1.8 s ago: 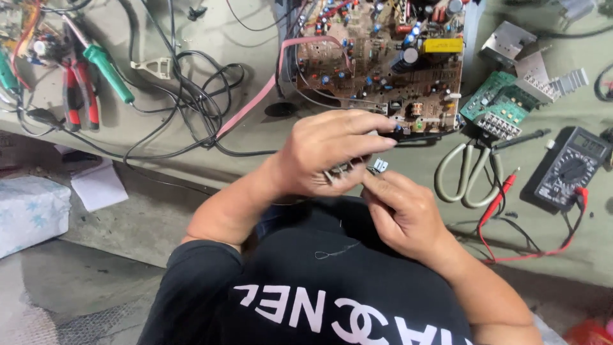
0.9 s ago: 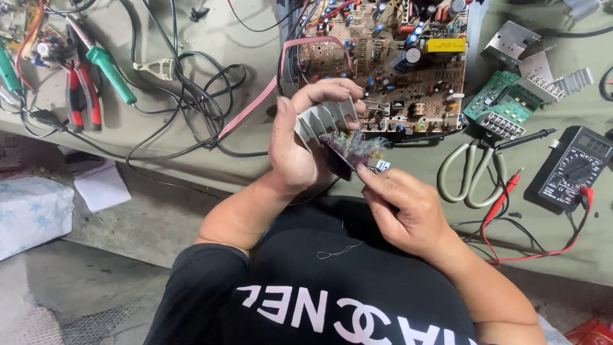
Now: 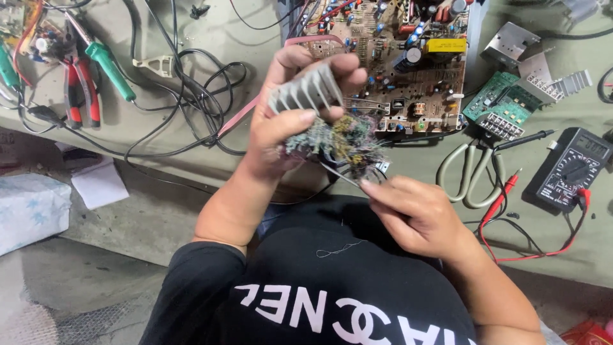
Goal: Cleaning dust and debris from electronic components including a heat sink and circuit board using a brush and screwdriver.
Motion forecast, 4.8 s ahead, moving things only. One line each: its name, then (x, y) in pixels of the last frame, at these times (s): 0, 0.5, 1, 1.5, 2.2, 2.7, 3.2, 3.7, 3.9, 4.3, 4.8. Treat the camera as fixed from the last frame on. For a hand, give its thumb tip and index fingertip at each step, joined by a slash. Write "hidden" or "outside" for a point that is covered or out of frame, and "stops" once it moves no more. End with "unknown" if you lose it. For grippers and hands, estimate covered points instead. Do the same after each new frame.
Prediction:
finned aluminum heat sink: (306, 94) (328, 109) (334, 130) (354, 145) (348, 146) (352, 143) (347, 144) (350, 151) (352, 157) (383, 148) (346, 125)
multicolored thread rag: (340, 144) (340, 162) (350, 159) (367, 170) (362, 180) (363, 181) (353, 183) (360, 192) (359, 191) (363, 201) (352, 175)
left hand: (318, 118)/(313, 68) (335, 135)/(337, 91) (293, 128)/(343, 131) (322, 143)/(364, 137) (369, 135)/(377, 117) (365, 141)/(378, 129) (363, 147)/(377, 136) (384, 152)/(393, 139) (383, 150)/(394, 143) (394, 170)/(399, 162) (315, 101)/(359, 105)
right hand: (379, 204)/(365, 183) (373, 194)/(359, 170) (364, 194)/(353, 171) (368, 203)/(360, 204) (364, 194)/(355, 194) (365, 199)/(352, 188) (362, 197)/(347, 191) (369, 200)/(354, 192) (364, 200)/(350, 195) (360, 198)/(356, 213) (361, 202)/(351, 189)

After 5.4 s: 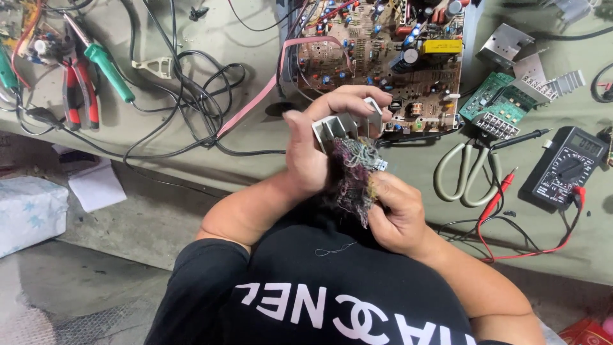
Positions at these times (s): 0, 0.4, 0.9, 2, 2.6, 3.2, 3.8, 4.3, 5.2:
finned aluminum heat sink: (346, 126) (348, 126) (346, 99) (344, 136) (330, 125) (342, 132) (345, 126) (334, 125) (334, 108)
multicolored thread rag: (355, 174) (355, 170) (341, 145) (338, 141) (343, 153) (340, 140) (341, 141) (353, 172) (341, 153)
orange-handled screwdriver: hidden hidden (380, 161) (363, 164) (356, 169) (364, 171) (358, 158) hidden hidden
left hand: (290, 116)/(369, 119) (369, 137)/(373, 114) (342, 121)/(355, 81) (360, 141)/(368, 126) (351, 136)/(355, 115) (373, 132)/(369, 121) (376, 128)/(372, 115) (362, 132)/(360, 115) (292, 79)/(346, 95)
right hand: (373, 193)/(356, 186) (371, 192)/(365, 196) (380, 174)/(379, 146) (373, 186)/(359, 168) (368, 191)/(356, 170) (368, 191)/(357, 171) (369, 184)/(353, 157) (364, 189)/(349, 176) (365, 189)/(357, 167)

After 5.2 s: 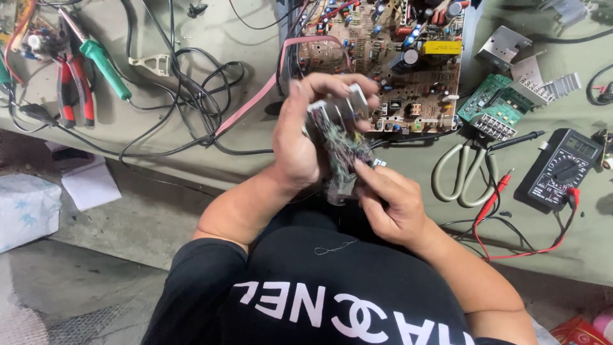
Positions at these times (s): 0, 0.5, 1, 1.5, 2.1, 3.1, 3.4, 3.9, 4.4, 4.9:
finned aluminum heat sink: (337, 108) (367, 118) (352, 110) (356, 116) (354, 118) (367, 120) (356, 110) (361, 130) (360, 134) (367, 153)
multicolored thread rag: (343, 153) (370, 149) (388, 163) (352, 176) (350, 177) (374, 168) (361, 155) (363, 160) (361, 163) (362, 182)
orange-handled screwdriver: hidden (400, 161) (436, 183) (411, 193) (383, 205) (423, 188) (380, 180) (371, 183) (361, 187) hidden
left hand: (296, 79)/(349, 95) (340, 109)/(370, 106) (315, 80)/(361, 94) (308, 76)/(376, 90) (308, 77)/(371, 94) (363, 149)/(366, 118) (348, 146)/(357, 101) (355, 149)/(367, 122) (310, 153)/(355, 131) (328, 156)/(363, 148)
right hand: (365, 189)/(358, 167) (364, 161)/(386, 125) (392, 172)/(403, 159) (355, 194)/(359, 178) (354, 197)/(357, 176) (390, 201)/(394, 150) (386, 189)/(371, 182) (375, 192)/(364, 182) (363, 192)/(354, 193) (364, 197)/(363, 208)

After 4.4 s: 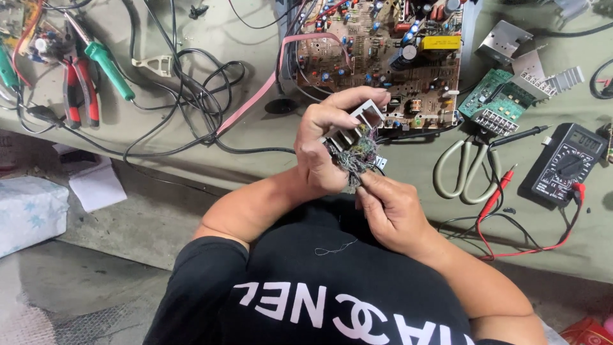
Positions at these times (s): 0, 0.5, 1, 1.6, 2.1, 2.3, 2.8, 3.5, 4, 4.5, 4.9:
finned aluminum heat sink: (355, 127) (362, 146) (380, 150) (375, 146) (371, 153) (366, 153) (370, 171) (363, 173) (387, 168) (360, 176) (388, 162)
multicolored thread rag: (356, 156) (358, 175) (366, 181) (360, 141) (362, 175) (357, 178) (360, 191) (362, 192) (338, 119) (362, 181) (334, 118)
left hand: (305, 147)/(350, 125) (324, 149)/(359, 141) (351, 151)/(371, 151) (348, 172)/(376, 160) (343, 153)/(380, 147) (340, 139)/(374, 141) (344, 146)/(389, 162) (340, 176)/(387, 162) (395, 210)/(398, 179) (366, 199)/(387, 168) (404, 198)/(400, 171)
right hand: (362, 188)/(353, 189) (362, 192)/(361, 204) (366, 196)/(353, 192) (362, 199)/(340, 181) (363, 199)/(342, 186) (361, 199)/(343, 185) (364, 205)/(345, 189) (360, 205)/(350, 223) (362, 207)/(349, 217) (359, 205)/(340, 191) (365, 203)/(350, 216)

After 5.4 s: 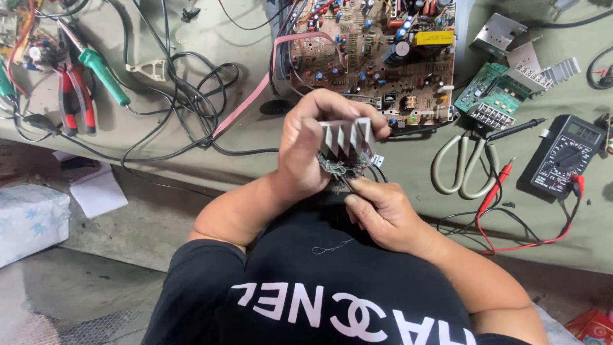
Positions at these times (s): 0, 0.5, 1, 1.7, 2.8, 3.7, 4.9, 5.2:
finned aluminum heat sink: (344, 137) (351, 117) (337, 109) (350, 136) (374, 105) (345, 121) (320, 101) (363, 133)
multicolored thread rag: (343, 168) (350, 159) (359, 172) (373, 146) (373, 125) (364, 139) (372, 120) (371, 103)
orange-handled screwdriver: (351, 190) (381, 179) (415, 168) (404, 151) (403, 146) (405, 133) (430, 159) (437, 166)
left hand: (306, 122)/(356, 117) (317, 92)/(357, 82) (298, 68)/(347, 60) (323, 93)/(359, 100) (356, 120)/(375, 85) (354, 117)/(357, 95) (283, 79)/(327, 58) (367, 146)/(361, 92)
right hand: (352, 195)/(338, 194) (345, 188)/(361, 152) (380, 157)/(380, 141) (371, 156)/(363, 132) (378, 140)/(373, 102) (380, 114)/(379, 94) (381, 131)/(386, 107) (384, 150)/(387, 85)

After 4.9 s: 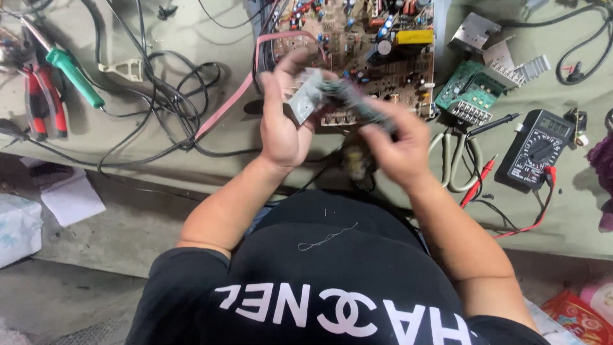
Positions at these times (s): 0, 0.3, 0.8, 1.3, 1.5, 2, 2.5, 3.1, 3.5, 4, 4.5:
finned aluminum heat sink: (304, 99) (347, 130) (353, 145) (377, 155) (378, 175) (350, 121) (352, 120) (354, 120) (355, 120) (336, 143) (336, 146)
multicolored thread rag: (356, 117) (355, 99) (361, 93) (384, 97) (401, 114) (349, 94) (323, 105) (339, 96) (372, 81) (348, 106) (354, 120)
left hand: (265, 77)/(309, 54) (352, 143)/(345, 89) (357, 158)/(351, 103) (388, 173)/(382, 121) (391, 186)/(402, 144) (345, 131)/(351, 99) (330, 110)/(336, 89) (324, 105)/(343, 88) (348, 126)/(354, 95) (359, 145)/(347, 128) (355, 153)/(344, 122)
right hand: (365, 127)/(369, 103) (369, 146)/(369, 82) (372, 131)/(364, 95) (409, 114)/(374, 94) (412, 117)/(390, 102) (358, 129)/(368, 97) (346, 133)/(348, 119) (345, 133)/(363, 123) (396, 106)/(395, 104) (367, 115)/(365, 105) (355, 130)/(345, 103)

